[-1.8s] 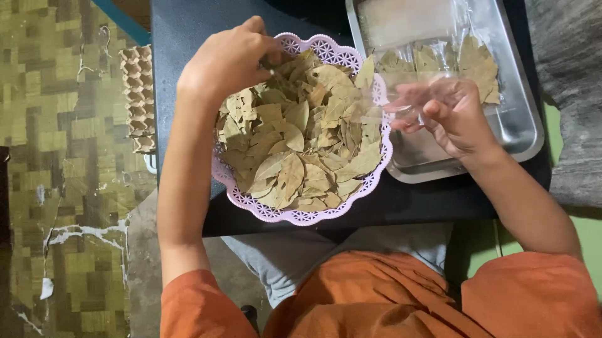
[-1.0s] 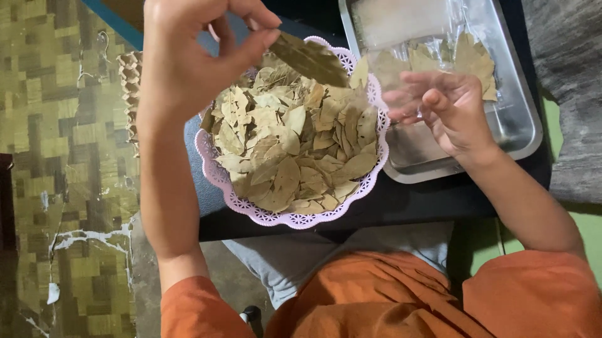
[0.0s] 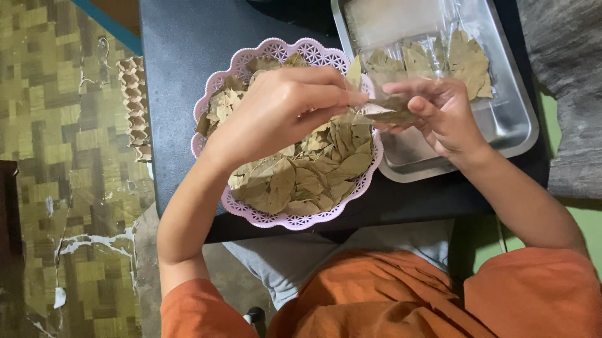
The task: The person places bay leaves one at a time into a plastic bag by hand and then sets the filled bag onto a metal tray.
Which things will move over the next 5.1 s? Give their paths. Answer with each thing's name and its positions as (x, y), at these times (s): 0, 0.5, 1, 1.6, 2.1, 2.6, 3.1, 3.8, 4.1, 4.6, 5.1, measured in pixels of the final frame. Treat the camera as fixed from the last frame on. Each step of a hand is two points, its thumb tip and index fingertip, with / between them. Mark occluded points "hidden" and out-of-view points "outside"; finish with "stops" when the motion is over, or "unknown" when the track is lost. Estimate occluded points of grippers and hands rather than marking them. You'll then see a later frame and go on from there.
small clear plastic bag: (401, 106) (400, 107) (400, 99) (401, 98) (400, 96) (400, 94) (405, 91) (404, 93) (399, 98) (395, 110) (396, 115)
long dark bay leaf: (388, 111) (391, 114) (398, 108) (398, 106) (398, 106) (397, 104) (403, 94) hidden hidden hidden hidden
broad olive bay leaf: hidden hidden hidden hidden (275, 75) (278, 54) (327, 61) (378, 89) (386, 95) (393, 107) (398, 113)
left hand: (347, 105)/(364, 102) (357, 115)/(372, 106) (332, 73)/(325, 60) (269, 77)/(266, 70) (258, 80)/(262, 75) (264, 36)/(259, 38) (313, 50)/(301, 42) (336, 95)/(350, 85) (354, 100)/(347, 95) (351, 83)/(339, 114) (367, 106)/(339, 126)
right hand: (410, 106)/(392, 92) (404, 107)/(383, 97) (414, 99)/(404, 88) (414, 107)/(398, 88) (412, 107)/(396, 87) (412, 106)/(394, 83) (420, 93)/(405, 72) (415, 99)/(401, 78) (407, 110)/(393, 94) (399, 122)/(385, 116) (392, 128)/(381, 123)

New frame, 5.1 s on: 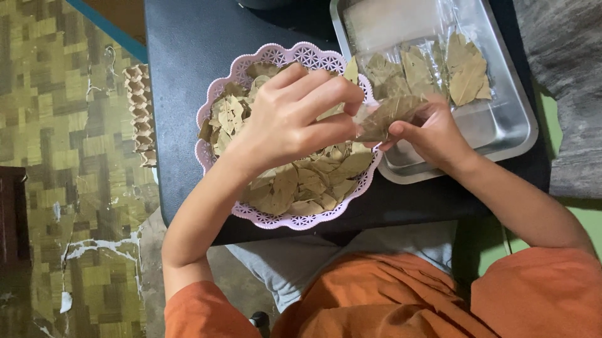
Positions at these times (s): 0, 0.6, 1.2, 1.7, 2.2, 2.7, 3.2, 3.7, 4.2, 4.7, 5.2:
small clear plastic bag: (395, 116) (399, 115) (402, 97) (408, 92) (409, 93) (408, 94) (407, 93) (406, 97) (407, 95) (405, 100) (405, 101)
broad olive bay leaf: (393, 114) (398, 112) (412, 90) (418, 85) (419, 84) (419, 83) (417, 84) (416, 89) (418, 87) hidden hidden
oval brownish bay leaf: hidden hidden hidden hidden (262, 82) (274, 52) (314, 77) (337, 89) (318, 80) (367, 109) (376, 111)
left hand: (363, 107)/(337, 127) (370, 108)/(350, 125) (286, 59)/(279, 52) (253, 75)/(247, 61) (247, 71)/(251, 71) (257, 42)/(253, 38) (296, 65)/(285, 65) (303, 75)/(314, 85) (280, 73)/(291, 79) (354, 97)/(343, 98) (350, 107)/(357, 101)
right hand: (391, 129)/(381, 125) (391, 120)/(382, 117) (410, 90)/(404, 89) (419, 85)/(419, 82) (415, 86)/(408, 84) (417, 85)/(408, 80) (418, 86)/(412, 82) (413, 93)/(407, 89) (418, 89)/(409, 85) (417, 93)/(406, 93) (415, 94)/(406, 91)

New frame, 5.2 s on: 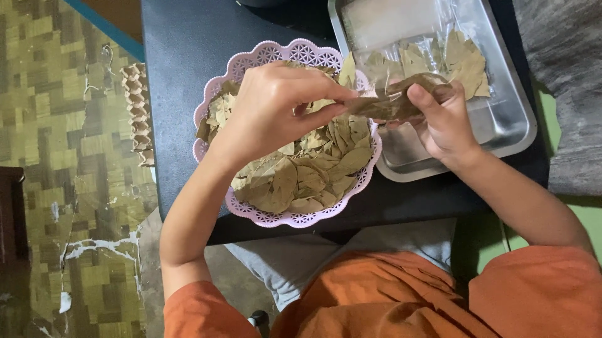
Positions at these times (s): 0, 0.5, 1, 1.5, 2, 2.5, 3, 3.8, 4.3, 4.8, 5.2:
oval brownish bay leaf: (374, 107) (382, 105) (386, 102) (388, 110) (382, 118) (384, 112) (394, 103) hidden hidden hidden hidden
slender gray-green bay leaf: hidden hidden hidden hidden hidden hidden hidden (289, 86) (297, 71) (302, 72) (311, 88)
left hand: (348, 103)/(355, 97) (352, 99)/(347, 98) (342, 98)/(359, 93) (352, 113)/(366, 106) (353, 115)/(370, 112) (344, 112)/(362, 103) (277, 71)/(279, 54) (275, 85)/(280, 88) (284, 80)/(292, 77) (291, 81)/(308, 64) (307, 108)/(320, 84)
right hand: (413, 91)/(404, 88) (412, 89)/(400, 89) (417, 82)/(408, 84) (412, 90)/(401, 88) (401, 98)/(396, 94) (408, 92)/(402, 95) (414, 83)/(404, 84) stops

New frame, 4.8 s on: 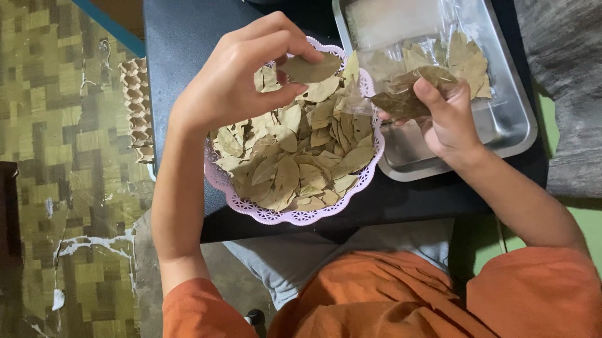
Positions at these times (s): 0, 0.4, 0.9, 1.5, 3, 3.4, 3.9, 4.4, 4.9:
small clear plastic bag: (408, 93) (409, 92) (410, 92) (403, 99) (398, 104) (399, 101) (408, 91) stops
slender gray-green bay leaf: (310, 68) (320, 84) (331, 92) (369, 85) (384, 93) (389, 88) (395, 74) stops
small tan bay leaf: hidden hidden hidden hidden hidden hidden hidden (268, 93) (272, 73)
left hand: (298, 77)/(316, 60) (315, 104)/(329, 80) (318, 107)/(339, 84) (344, 98)/(337, 95) (353, 94)/(332, 79) (344, 105)/(322, 104) (268, 79)/(271, 72) (266, 95)/(269, 95) (260, 70)/(262, 67)
right hand: (416, 84)/(405, 90) (417, 82)/(406, 82) (416, 82)/(408, 80) (412, 88)/(408, 89) (403, 95)/(392, 95) (408, 95)/(399, 91) (418, 86)/(407, 80) (416, 86)/(407, 83) (416, 83)/(403, 83)

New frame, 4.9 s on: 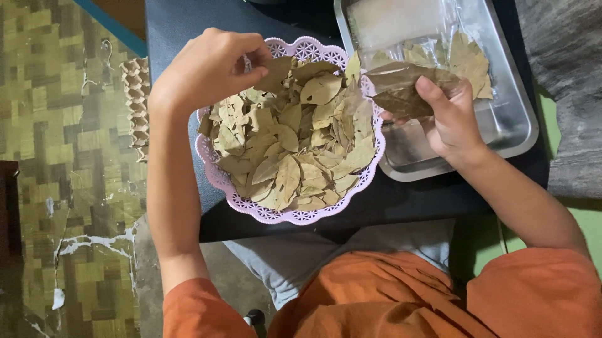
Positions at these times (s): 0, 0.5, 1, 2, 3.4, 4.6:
small tan bay leaf: (273, 73) (283, 56) (325, 91) (353, 97) (383, 104) (386, 97)
left hand: (261, 70)/(263, 67) (271, 52)/(269, 50) (323, 85)/(322, 72) (336, 103)/(345, 90) (356, 104)/(348, 104) (296, 106)/(290, 105)

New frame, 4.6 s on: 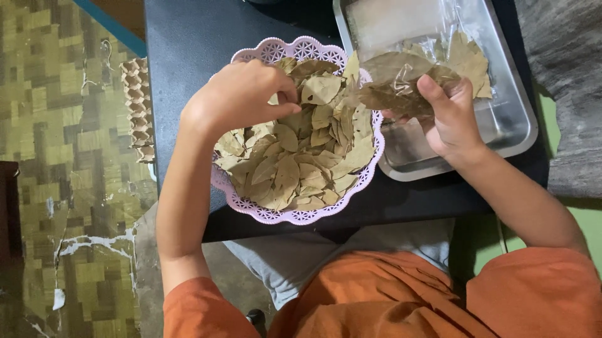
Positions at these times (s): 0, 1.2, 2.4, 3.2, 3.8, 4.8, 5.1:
small clear plastic bag: (407, 84) (407, 87) (395, 102) (392, 107) (392, 105) stops
wide gray-green bay leaf: (295, 115) (320, 67) (378, 91) stops
left hand: (296, 106)/(289, 104) (307, 40)/(306, 44) (344, 82)/(329, 90) (349, 93)/(339, 96) (343, 92)/(335, 91) (348, 102)/(337, 103) (343, 97)/(336, 81)
right hand: (417, 80)/(409, 86) (420, 83)/(414, 86) (409, 94)/(407, 95) (403, 98)/(398, 91) (402, 98)/(388, 93) (405, 94)/(402, 92) (405, 94)/(405, 94)

